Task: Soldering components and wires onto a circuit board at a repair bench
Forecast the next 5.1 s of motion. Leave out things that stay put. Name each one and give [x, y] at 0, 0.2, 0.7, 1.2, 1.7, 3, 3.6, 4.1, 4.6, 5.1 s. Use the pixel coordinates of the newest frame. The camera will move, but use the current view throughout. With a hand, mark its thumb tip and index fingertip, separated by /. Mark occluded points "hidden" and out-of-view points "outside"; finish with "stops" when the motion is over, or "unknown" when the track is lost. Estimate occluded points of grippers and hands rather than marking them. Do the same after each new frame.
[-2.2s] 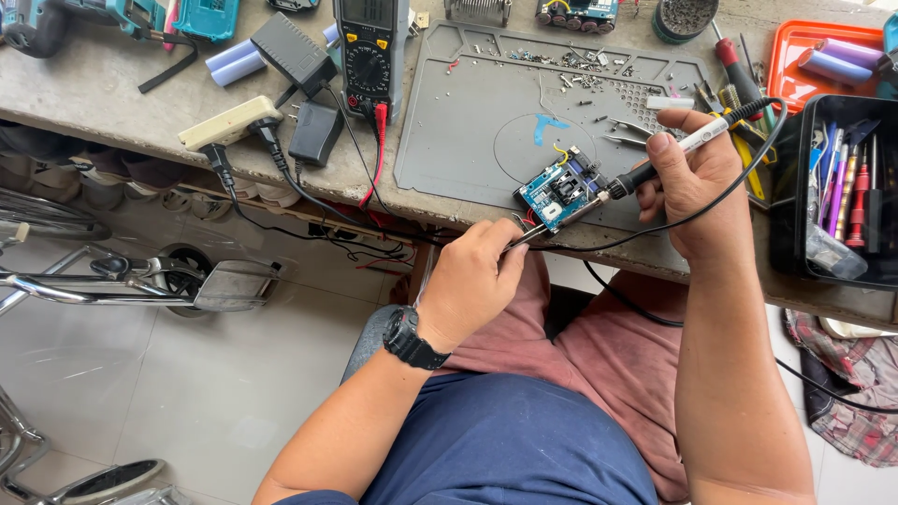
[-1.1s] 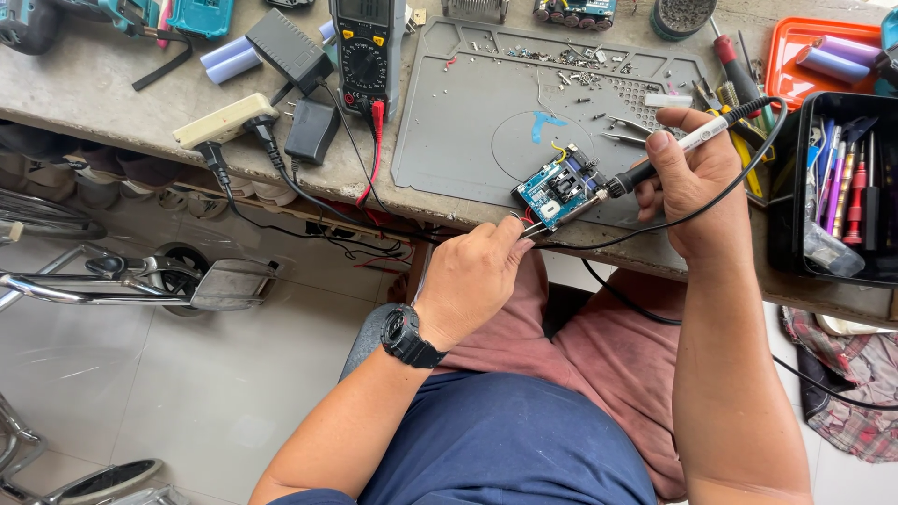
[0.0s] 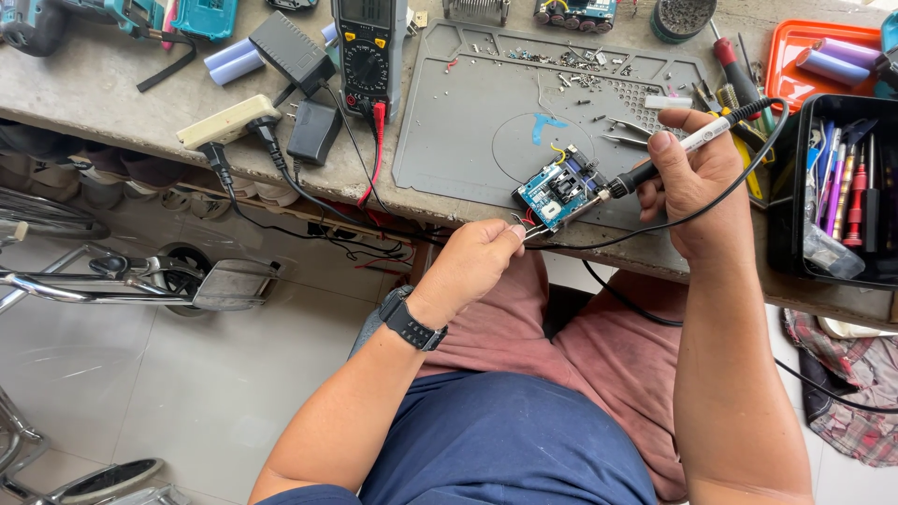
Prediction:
black and white soldering iron: [659, 160] [660, 160] [665, 163] [694, 179] [703, 215] [671, 210] [676, 214] [693, 216] [702, 219] [701, 219]
right hand: [657, 133]/[665, 117] [657, 133]/[665, 118] [662, 134]/[669, 119] [713, 144]/[714, 131] [739, 189]/[736, 175] [679, 190]/[698, 166] [690, 189]/[702, 167] [715, 190]/[722, 172] [730, 194]/[733, 178] [730, 192]/[733, 176]

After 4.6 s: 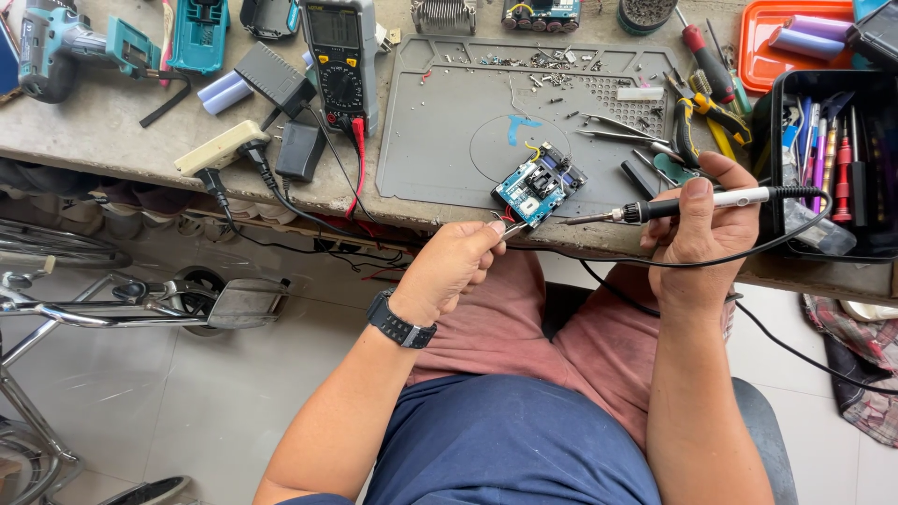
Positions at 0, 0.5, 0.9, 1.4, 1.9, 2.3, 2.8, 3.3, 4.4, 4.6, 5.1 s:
black and white soldering iron: [678, 206] [676, 206] [675, 206] [674, 206] [674, 206] [674, 206] [673, 207] [673, 207] [662, 176] [620, 182] [636, 200]
metal tweezers: [507, 234] [506, 233] [506, 233] [506, 234] [505, 234] [504, 233] [504, 234] [504, 234] [472, 232] [474, 212] [479, 152]
left hand: [500, 222]/[498, 250] [501, 223]/[497, 251] [500, 222]/[497, 251] [501, 222]/[498, 250] [501, 222]/[496, 250] [500, 221]/[495, 250] [500, 221]/[495, 250] [501, 221]/[496, 250] [459, 229]/[481, 249] [455, 211]/[480, 228] [465, 150]/[486, 174]
right hand: [701, 179]/[706, 162] [700, 177]/[705, 161] [698, 178]/[702, 161] [697, 178]/[703, 161] [697, 178]/[702, 162] [695, 179]/[701, 162] [696, 179]/[700, 164] [694, 179]/[699, 161] [628, 181]/[635, 174] [597, 181]/[601, 165] [627, 207]/[618, 193]

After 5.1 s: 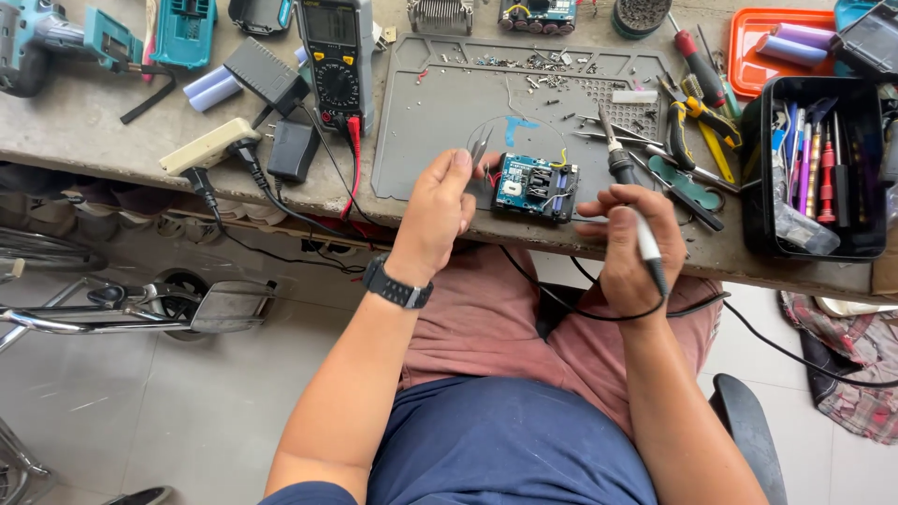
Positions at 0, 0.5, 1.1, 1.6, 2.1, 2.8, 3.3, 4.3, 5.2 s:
black and white soldering iron: [631, 199] [645, 259] [641, 255] [640, 253] [636, 253] [637, 254] [632, 256] [631, 251] [629, 248]
metal tweezers: [476, 151] [479, 233] [489, 222] [501, 242] [508, 231] [514, 225] [513, 227] [513, 225] [505, 231]
left hand: [462, 150]/[482, 174] [472, 239]/[475, 239] [481, 225]/[485, 232] [494, 249]/[502, 246] [504, 239]/[508, 237] [510, 232]/[511, 225] [505, 230]/[512, 225] [507, 230]/[506, 223] [505, 240]/[502, 225]
right hand: [623, 206]/[613, 193] [659, 268]/[644, 249] [644, 249]/[635, 240] [643, 249]/[636, 240] [640, 250]/[637, 241] [637, 249]/[636, 241] [631, 248]/[633, 241] [628, 250]/[630, 241] [623, 250]/[626, 241]

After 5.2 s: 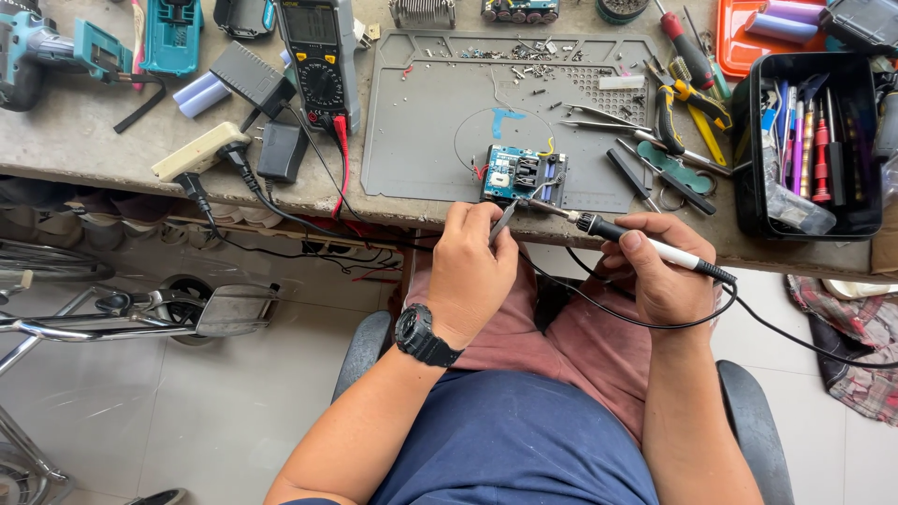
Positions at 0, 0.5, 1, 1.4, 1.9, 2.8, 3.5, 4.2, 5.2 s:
black and white soldering iron: [626, 237] [627, 238] [628, 244] [628, 242] [629, 242] [630, 242] [632, 242] [651, 240] [644, 242]
metal tweezers: [500, 224] [499, 224] [500, 223] [500, 221] [499, 223] [498, 222] [502, 222] [504, 223] [477, 233]
left hand: [500, 233]/[497, 219] [499, 232]/[495, 220] [501, 229]/[495, 221] [502, 227]/[496, 220] [502, 227]/[495, 220] [500, 224]/[494, 219] [507, 224]/[499, 218] [507, 226]/[500, 220] [478, 237]/[473, 234]
right hand: [620, 239]/[622, 230] [620, 238]/[622, 229] [623, 242]/[625, 232] [621, 241]/[625, 231] [620, 243]/[624, 235] [624, 240]/[627, 231] [630, 240]/[632, 232] [660, 236]/[650, 227] [651, 239]/[641, 227]

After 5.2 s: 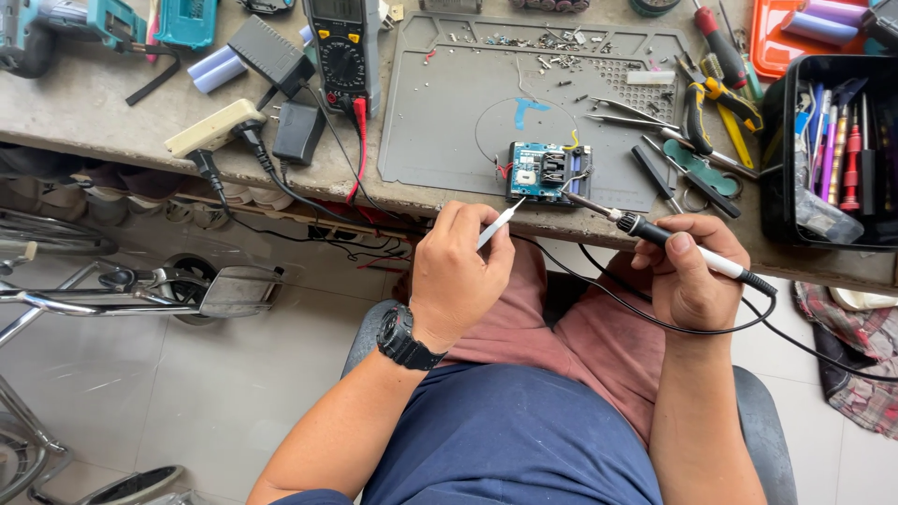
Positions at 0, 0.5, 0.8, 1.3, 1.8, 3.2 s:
black and white soldering iron: [666, 241] [666, 240] [665, 239] [666, 238] [664, 239] [633, 229]
metal tweezers: [497, 224] [486, 215] [489, 209] [486, 195] stops
left hand: [497, 228]/[493, 225] [488, 223]/[484, 215] [478, 217]/[483, 214] [474, 195]/[481, 216] [487, 192]/[483, 218] [485, 187]/[476, 197]
right hand: [675, 239]/[664, 227] [675, 239]/[664, 225] [674, 237]/[664, 225] [674, 236]/[665, 224] [668, 239]/[662, 225] [631, 222]/[626, 214]

